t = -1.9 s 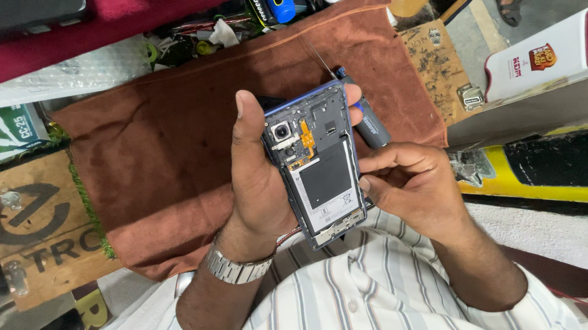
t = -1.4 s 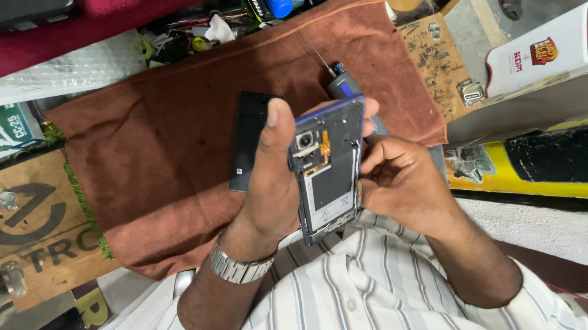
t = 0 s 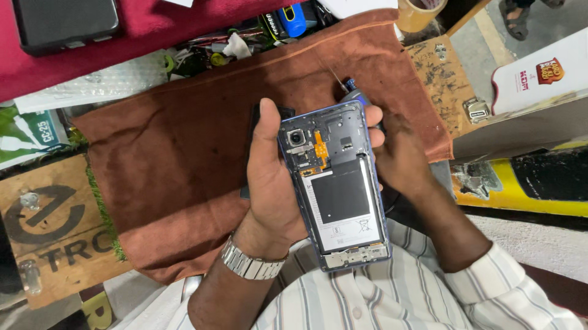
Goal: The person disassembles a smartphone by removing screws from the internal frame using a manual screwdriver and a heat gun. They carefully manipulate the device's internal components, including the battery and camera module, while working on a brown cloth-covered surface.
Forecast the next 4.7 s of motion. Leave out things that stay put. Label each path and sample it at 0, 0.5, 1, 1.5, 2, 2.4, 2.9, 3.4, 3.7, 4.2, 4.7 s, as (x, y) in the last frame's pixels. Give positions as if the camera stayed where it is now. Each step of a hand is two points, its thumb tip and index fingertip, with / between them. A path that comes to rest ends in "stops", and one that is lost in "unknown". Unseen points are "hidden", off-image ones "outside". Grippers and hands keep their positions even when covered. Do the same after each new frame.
opened blue smartphone: (334, 185) (292, 156) (273, 155) (304, 171) (308, 170) (308, 170) (302, 167) (299, 165) (298, 165) (300, 167) (296, 162)
gray electric tool with long metal tip: (366, 112) (440, 240) (420, 275) (412, 265) (411, 267) (412, 267) (405, 266) stops
left hand: (260, 103)/(363, 112) (186, 97)/(290, 84) (147, 127)/(260, 94) (186, 159)/(294, 115) (194, 156)/(303, 116) (193, 152)/(302, 113) (189, 155)/(296, 117) (178, 147)/(290, 108) (177, 149)/(289, 111) (184, 161)/(289, 116) (179, 157)/(278, 111)
right hand: (369, 134)/(373, 112) (458, 260)/(412, 229) (447, 289)/(419, 240) (427, 277)/(407, 231) (426, 277)/(404, 233) (427, 273)/(402, 233) (421, 273)/(399, 233) (422, 272)/(400, 230) stops

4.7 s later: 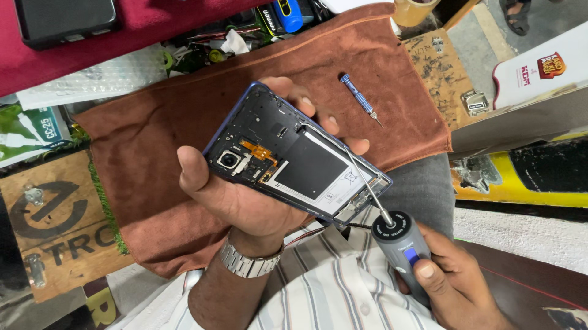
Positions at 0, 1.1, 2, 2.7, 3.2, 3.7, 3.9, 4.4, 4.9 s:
opened blue smartphone: (295, 158) (286, 150) (290, 151) (293, 154) (292, 153) (287, 149) (286, 150) (282, 147) (273, 145)
left hand: (180, 154)/(276, 108) (174, 152)/(263, 101) (178, 139)/(277, 94) (179, 135)/(284, 99) (183, 137)/(281, 101) (178, 135)/(273, 94) (172, 131)/(271, 93) (165, 127)/(263, 90) (156, 127)/(250, 86)

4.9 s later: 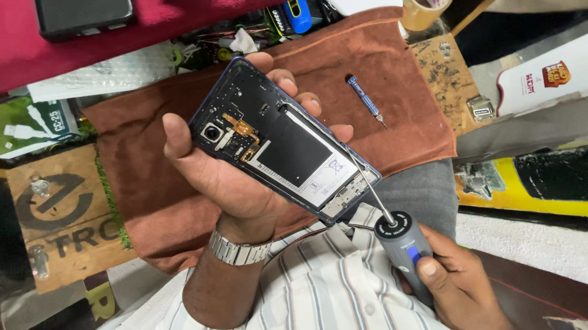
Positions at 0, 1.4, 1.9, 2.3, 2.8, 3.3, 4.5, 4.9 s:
opened blue smartphone: (282, 143) (274, 144) (282, 146) (289, 147) (295, 150) (286, 147) (277, 136) (331, 128)
gray electric tool with long metal tip: (409, 255) (411, 253) (409, 252) (408, 251) (409, 251) (417, 250) (424, 239) (441, 157)
left hand: (167, 123)/(260, 84) (164, 113)/(260, 78) (174, 105)/(272, 81) (189, 107)/(282, 84) (199, 105)/(294, 88) (189, 102)/(279, 83) (171, 113)/(233, 66) (226, 117)/(299, 75)
right hand: (423, 261)/(401, 227) (423, 254)/(402, 226) (426, 251)/(402, 228) (424, 252)/(401, 225) (426, 250)/(402, 225) (433, 253)/(403, 224) (455, 225)/(409, 222) (494, 134)/(425, 119)

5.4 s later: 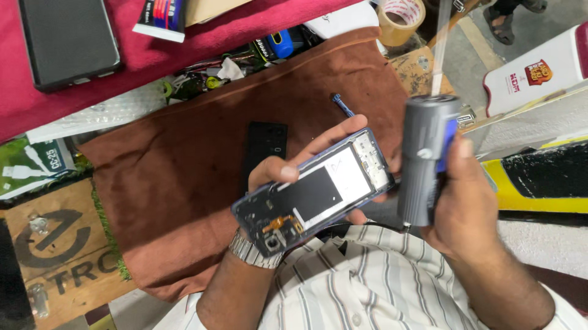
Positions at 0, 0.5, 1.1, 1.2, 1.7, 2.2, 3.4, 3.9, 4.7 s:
opened blue smartphone: (314, 192) (322, 208) (323, 215) (320, 213) (320, 211) (321, 213) (318, 217) (321, 222) (270, 210)
gray electric tool with long metal tip: (427, 158) (429, 160) (423, 158) (426, 159) (427, 160) (426, 159) (414, 158) (402, 161) (402, 254)
left hand: (287, 172)/(356, 128) (301, 204)/(364, 119) (313, 210)/(372, 130) (308, 208)/(369, 128) (303, 202)/(366, 124) (310, 204)/(370, 127) (316, 211)/(376, 139) (326, 222)/(375, 147) (275, 167)/(347, 149)
right hand: (464, 143)/(410, 140) (396, 183)/(417, 144) (387, 184)/(414, 138) (390, 187)/(413, 140) (393, 187)/(415, 143) (389, 186)/(415, 145) (382, 195)/(409, 135) (379, 199)/(395, 136) (411, 266)/(401, 227)

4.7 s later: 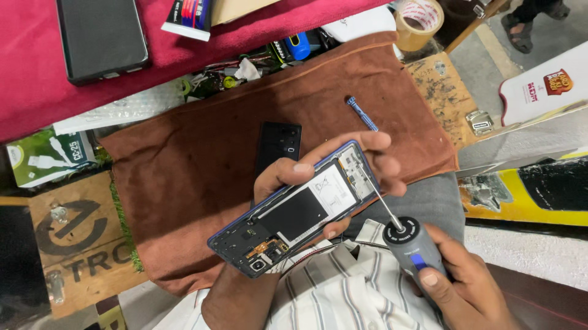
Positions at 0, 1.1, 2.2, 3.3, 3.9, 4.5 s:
gray electric tool with long metal tip: (418, 258) (415, 258) (412, 254) (412, 253) (416, 254) (418, 246)
left hand: (304, 166)/(372, 151) (313, 183)/(379, 166) (319, 187)/(375, 154) (308, 171)/(375, 155) (307, 169)/(372, 167) (301, 167)/(375, 154)
right hand: (427, 271)/(417, 231) (423, 266)/(411, 231) (419, 260)/(409, 229) (417, 259)/(409, 229) (423, 259)/(414, 229) (421, 254)/(415, 224)

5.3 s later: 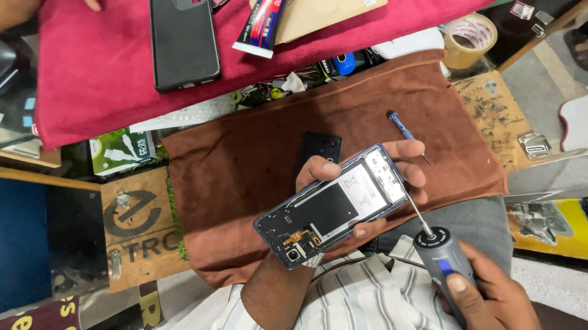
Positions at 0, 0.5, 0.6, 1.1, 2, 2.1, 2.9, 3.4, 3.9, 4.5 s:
opened blue smartphone: (333, 206) (333, 208) (333, 208) (335, 210) (327, 205) (325, 204) (314, 202) (316, 199) (313, 199) (309, 194)
gray electric tool with long metal tip: (447, 268) (447, 262) (447, 261) (445, 263) (447, 268) (445, 266) (444, 273) (445, 265) (442, 266) (435, 271)
left hand: (332, 169)/(404, 159) (334, 169)/(397, 162) (334, 169)/(399, 163) (335, 172)/(401, 175) (323, 164)/(396, 147) (321, 165)/(393, 148) (307, 167)/(368, 137) (307, 166)/(373, 145) (303, 163)/(365, 138) (300, 154)/(356, 135)
right hand: (452, 273)/(448, 244) (454, 269)/(450, 244) (454, 269)/(451, 243) (452, 269)/(449, 243) (454, 276)/(449, 246) (451, 273)/(447, 244) (447, 281)/(444, 246) (450, 276)/(445, 243) (450, 278)/(445, 245) (437, 284)/(437, 248)

